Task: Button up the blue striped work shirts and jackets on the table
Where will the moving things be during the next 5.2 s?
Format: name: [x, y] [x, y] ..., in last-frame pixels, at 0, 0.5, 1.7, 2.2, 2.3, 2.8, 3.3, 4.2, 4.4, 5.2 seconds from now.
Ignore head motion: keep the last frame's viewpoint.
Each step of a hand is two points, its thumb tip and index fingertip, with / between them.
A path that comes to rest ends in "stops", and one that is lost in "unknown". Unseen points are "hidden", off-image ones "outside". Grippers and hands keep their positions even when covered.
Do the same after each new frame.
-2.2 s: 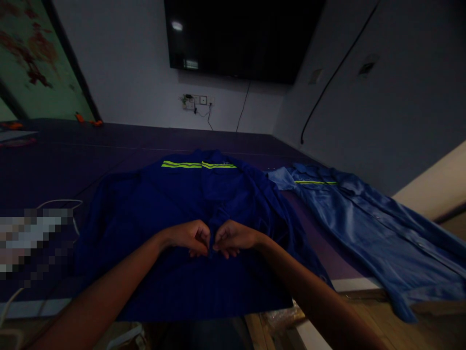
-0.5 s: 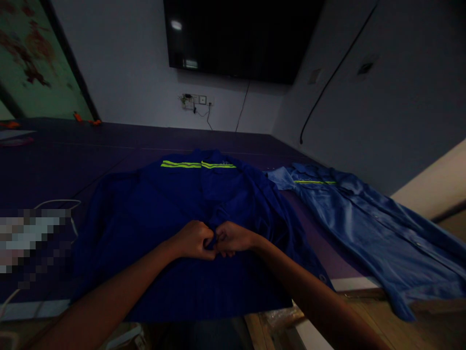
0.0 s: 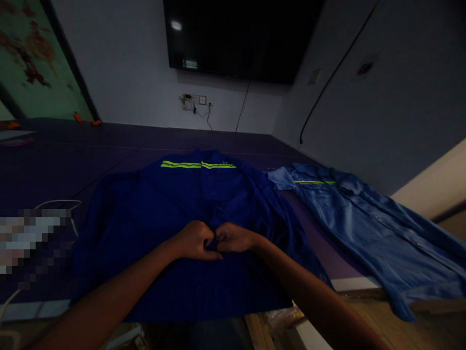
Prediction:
dark blue work jacket with yellow stripes: [206, 221] [206, 221] [201, 220] [202, 221] [201, 224] [205, 224] [204, 207] [206, 204] stops
left hand: [221, 259]/[205, 252] [215, 263]/[208, 257] [183, 202]/[174, 194] [175, 206]/[164, 196] [172, 208]/[161, 197] [174, 184]/[165, 185] [201, 174]/[199, 175] [205, 173]/[208, 172] [203, 170]/[209, 168] [203, 166]/[205, 162]
right hand: [219, 252]/[222, 252] [225, 248]/[230, 249] [247, 200]/[248, 207] [260, 200]/[261, 210] [262, 201]/[263, 211] [251, 206]/[263, 212] [208, 170]/[209, 172] [211, 170]/[208, 168] [211, 170]/[207, 168] [208, 166]/[206, 167]

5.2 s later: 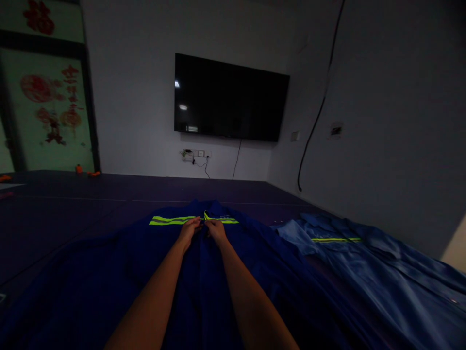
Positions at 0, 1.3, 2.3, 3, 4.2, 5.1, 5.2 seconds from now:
left hand: [199, 223]/[201, 217] [202, 225]/[205, 222] [201, 227]/[205, 226] [198, 227]/[201, 222] [199, 225]/[200, 219] stops

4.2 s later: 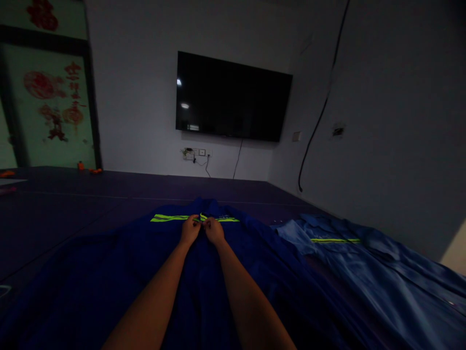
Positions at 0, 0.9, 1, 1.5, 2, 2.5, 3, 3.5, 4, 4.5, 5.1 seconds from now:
dark blue work jacket with yellow stripes: [202, 276] [202, 277] [202, 277] [202, 277] [203, 276] [202, 276] [203, 276] [202, 277] [203, 282] [202, 295] [200, 297]
left hand: [199, 223]/[200, 218] [199, 224]/[199, 217] [199, 224]/[199, 217] [198, 226]/[199, 219] [199, 226]/[200, 219] [199, 226]/[201, 221] [200, 226]/[202, 219] [199, 221]/[199, 216] [197, 230]/[202, 219] [194, 247]/[198, 244] [194, 250]/[201, 248]
right hand: [205, 225]/[203, 226] [204, 229]/[203, 227] [204, 229]/[203, 227] [202, 227]/[203, 227] [203, 224]/[203, 226] [203, 221]/[203, 227] [203, 220]/[203, 228] [207, 220]/[204, 223] [204, 235]/[199, 228] [208, 248]/[200, 243] [196, 247]/[202, 250]

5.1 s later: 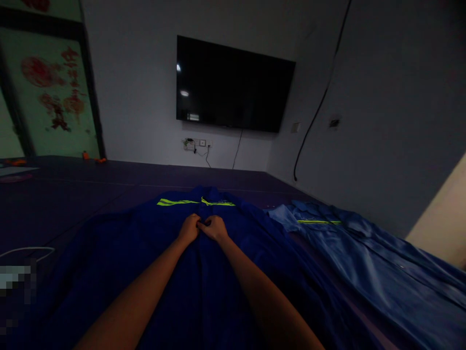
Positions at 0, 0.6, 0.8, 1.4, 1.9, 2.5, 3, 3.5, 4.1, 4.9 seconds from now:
left hand: [196, 227]/[202, 225] [200, 225]/[205, 225] [199, 225]/[204, 225] [198, 221]/[202, 219] [199, 221]/[202, 218] [199, 221]/[203, 218] [197, 222]/[203, 217] [204, 218]/[202, 217] [201, 220]/[203, 215] [198, 223]/[202, 215]
right hand: [198, 224]/[203, 227] [209, 221]/[206, 225] [209, 220]/[205, 222] [208, 218]/[205, 222] [209, 218]/[204, 219] [207, 222]/[204, 222] stops

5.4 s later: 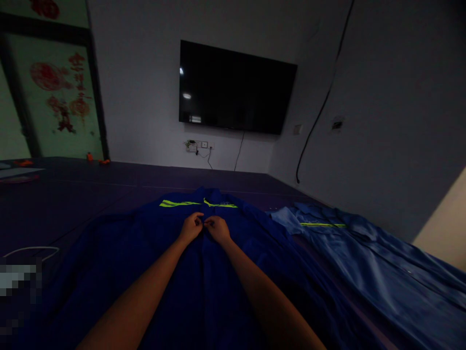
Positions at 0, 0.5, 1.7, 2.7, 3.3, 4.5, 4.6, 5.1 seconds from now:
dark blue work jacket with yellow stripes: [205, 262] [205, 262] [205, 262] [205, 276] [206, 271] stops
left hand: [201, 225]/[205, 216] [201, 225]/[205, 217] [201, 222]/[204, 216] [200, 245]/[198, 245] [208, 256]/[206, 255] [202, 250]/[205, 251] stops
right hand: [207, 225]/[204, 224] [208, 225]/[205, 225] [209, 223]/[206, 224] [200, 260]/[211, 257] [214, 250]/[209, 252] [209, 251]/[209, 251] stops

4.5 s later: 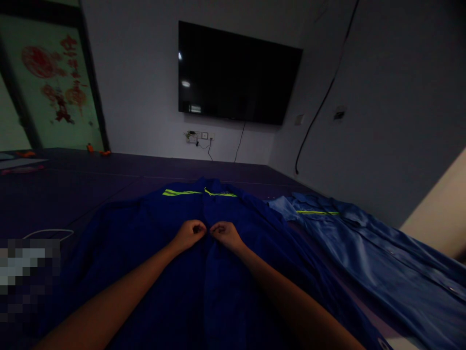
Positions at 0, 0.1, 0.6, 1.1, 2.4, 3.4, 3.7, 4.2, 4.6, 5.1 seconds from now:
left hand: [204, 232]/[206, 233] [204, 232]/[206, 233] [204, 231]/[206, 232] [206, 230]/[207, 233] [205, 231]/[205, 228] [205, 232]/[206, 222] stops

